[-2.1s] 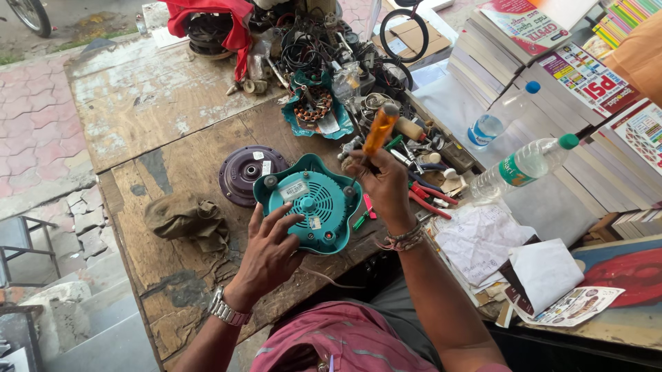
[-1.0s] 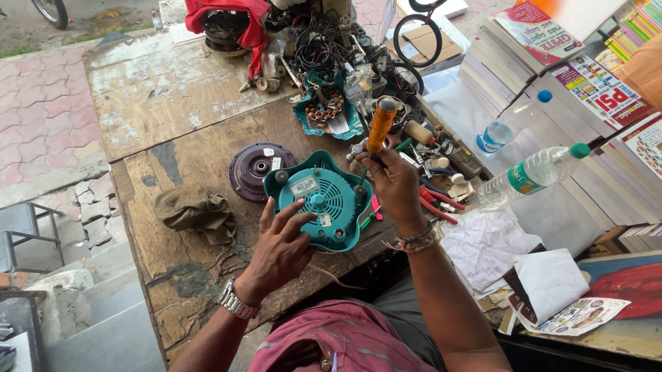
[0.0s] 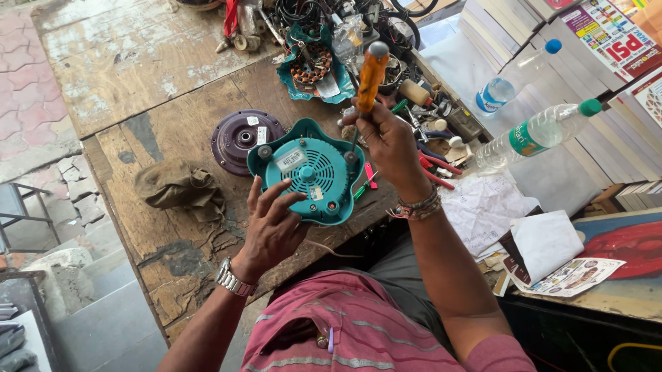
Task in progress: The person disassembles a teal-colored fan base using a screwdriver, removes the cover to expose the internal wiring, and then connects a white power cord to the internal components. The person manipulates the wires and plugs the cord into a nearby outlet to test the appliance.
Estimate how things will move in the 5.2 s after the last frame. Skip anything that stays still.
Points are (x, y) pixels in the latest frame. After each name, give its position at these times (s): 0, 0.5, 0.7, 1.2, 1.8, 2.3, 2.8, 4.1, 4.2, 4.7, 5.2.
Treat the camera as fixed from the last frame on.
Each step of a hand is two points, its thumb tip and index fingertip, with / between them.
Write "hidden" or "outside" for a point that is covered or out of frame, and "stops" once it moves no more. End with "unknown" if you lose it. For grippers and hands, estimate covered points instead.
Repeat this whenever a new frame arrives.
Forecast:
teal plastic base cover: (306, 173) (320, 144) (327, 141) (342, 142) (351, 131) (342, 145) (340, 153) (345, 139) (344, 139) (343, 129) (334, 124)
orange-handled screwdriver: (366, 93) (486, 75) (466, 109) (424, 141) stops
motor housing with wiring: hidden (351, 190) (351, 190) (351, 190) (351, 190) (351, 190) (351, 190) (351, 190) (351, 190) (351, 190) (343, 169)
left hand: (313, 224)/(297, 226) (328, 193)/(313, 193) (331, 189)/(318, 186) (348, 186)/(337, 184) (353, 172)/(342, 167) (347, 188)/(337, 160) (295, 150)/(292, 141) (332, 155)/(306, 124) (341, 176)/(331, 149) (339, 168)/(334, 144) (330, 159)/(325, 135)
right hand: (354, 124)/(352, 110) (432, 82)/(433, 74) (440, 95)/(439, 92) (403, 131)/(393, 130) (391, 141)/(395, 121) (379, 167)/(387, 135) (381, 172)/(387, 137) (389, 153)/(394, 139) (389, 152)/(395, 138) (382, 167)/(380, 160) (351, 185)/(363, 154)

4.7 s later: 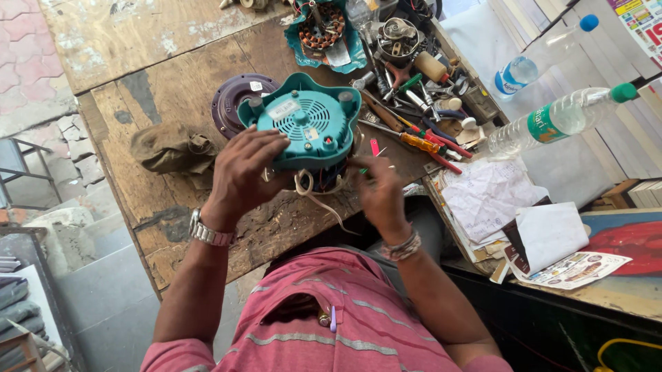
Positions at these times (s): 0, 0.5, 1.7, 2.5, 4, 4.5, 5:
teal plastic base cover: (300, 121) (289, 113) (324, 124) (350, 130) (301, 90) stops
orange-handled screwdriver: (410, 138) (410, 138) (431, 95) (444, 110) (339, 67) (336, 65) (332, 64)
motor housing with wiring: (323, 179) (308, 167) hidden hidden hidden hidden hidden
left hand: (295, 170)/(286, 140) (284, 157)/(275, 127) (335, 173)/(332, 152) (365, 165)/(357, 161) (325, 135)/(327, 119) stops
right hand: (352, 169)/(351, 159) (313, 190)/(329, 151) (427, 101)/(438, 86) (432, 119)/(439, 113) (319, 108)/(322, 96) unknown

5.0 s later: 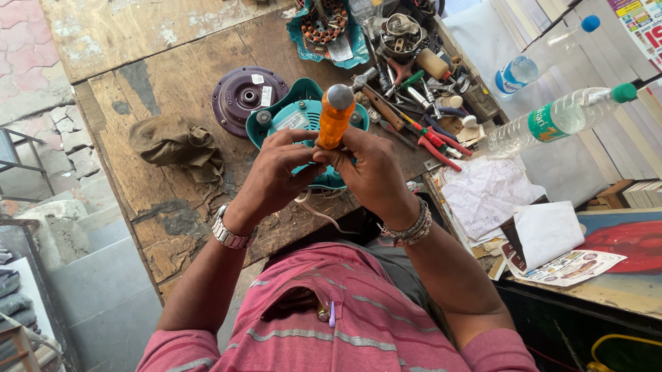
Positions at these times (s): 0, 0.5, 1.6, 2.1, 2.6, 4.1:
teal plastic base cover: (304, 128) (303, 128) (301, 132) (301, 132) (305, 139) (321, 140)
orange-handled screwdriver: (333, 124) (334, 130) (341, 130) (318, 136) (344, 135) (352, 45)
left hand: (325, 171)/(329, 158) (326, 170)/(322, 158) (322, 178)/(324, 161) (320, 178)/(323, 158) (291, 199)/(292, 177) (307, 193)/(314, 172)
right hand: (317, 155)/(319, 138) (314, 162)/(317, 142) (308, 160)/(309, 138) (312, 165)/(304, 151) (316, 162)/(312, 141) (321, 77)/(328, 69)

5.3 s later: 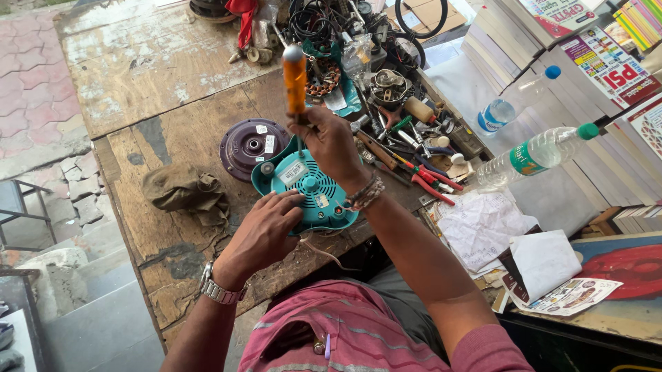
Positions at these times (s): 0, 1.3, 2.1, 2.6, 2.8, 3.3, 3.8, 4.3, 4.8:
teal plastic base cover: (307, 184) (312, 184) (312, 172) (309, 178) (310, 178) (312, 182) (309, 182) (276, 163) (279, 167)
orange-handled screwdriver: (296, 95) (424, 198) (400, 191) stops
motor housing with wiring: hidden hidden (324, 227) (323, 234) (325, 234) (326, 234) (330, 240) (321, 216) (321, 221)
left hand: (296, 238)/(299, 219) (306, 155)/(296, 153) (297, 225)/(299, 201) (299, 231)/(307, 213) (306, 231)/(309, 221) (306, 230)/(305, 223) (308, 231)/(302, 234) (279, 224)/(267, 223) (286, 222)/(274, 219)
right hand: (292, 126)/(291, 115) (414, 176)/(404, 175) (356, 230)/(356, 220) (324, 250)/(323, 229) (317, 249)/(316, 227) (324, 248)/(323, 231) (351, 231)/(354, 220) (352, 224)/(356, 212) (340, 211)/(330, 197)

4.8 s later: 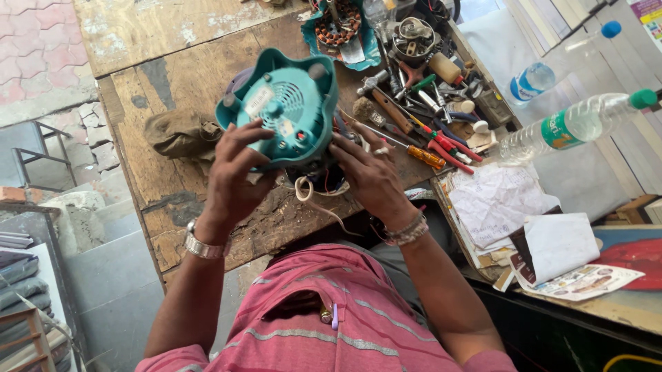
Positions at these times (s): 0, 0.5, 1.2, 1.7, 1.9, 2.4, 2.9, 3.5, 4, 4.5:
teal plastic base cover: (277, 109) (319, 100) (302, 107) (309, 112) (305, 108) (298, 105) (305, 103) (305, 99) (299, 97) (292, 88)
motor housing with wiring: (321, 174) (320, 170) (317, 167) (321, 176) (320, 175) (315, 170) (312, 170) (306, 166) (304, 165) (301, 158)
left hand: (282, 172)/(268, 167) (303, 152)/(298, 141) (291, 155)/(284, 136) (302, 165)/(296, 147) (303, 166)/(296, 149) (299, 160)/(294, 141) (304, 152)/(298, 133) (299, 147)/(292, 129) (298, 144)/(287, 125) (288, 132)/(277, 111)
right hand: (343, 166)/(333, 148) (349, 175)/(339, 159) (340, 162)/(338, 158) (348, 166)/(350, 160) (345, 165)/(349, 157) (340, 160)/(337, 148) (330, 148)/(334, 143) (328, 144)/(329, 138) (326, 135)/(331, 138) (327, 132)/(330, 129)

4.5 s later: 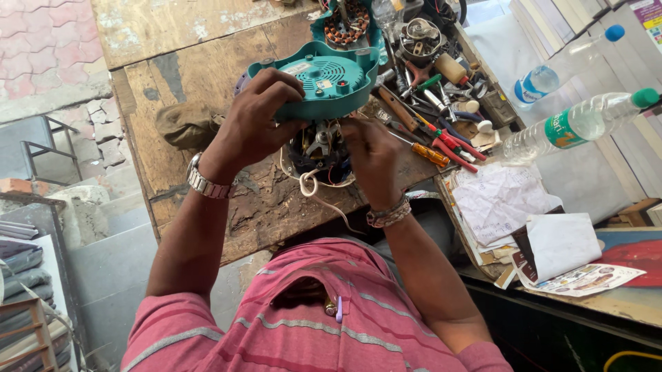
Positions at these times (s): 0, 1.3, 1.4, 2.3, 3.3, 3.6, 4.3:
teal plastic base cover: (313, 81) (323, 89) (322, 88) (311, 98) (312, 92) (313, 91) (317, 97)
left hand: (308, 124)/(298, 102) (313, 131)/(302, 110) (312, 133)/(301, 111) (305, 138)/(295, 116) (293, 131)/(281, 106) (293, 130)/(282, 106) (297, 135)/(287, 112)
right hand: (346, 125)/(348, 124) (354, 120)/(357, 111) (354, 120)/(356, 111) (345, 129)/(344, 118) (381, 149)/(379, 138) (382, 155)/(372, 145) (353, 175)/(350, 173)

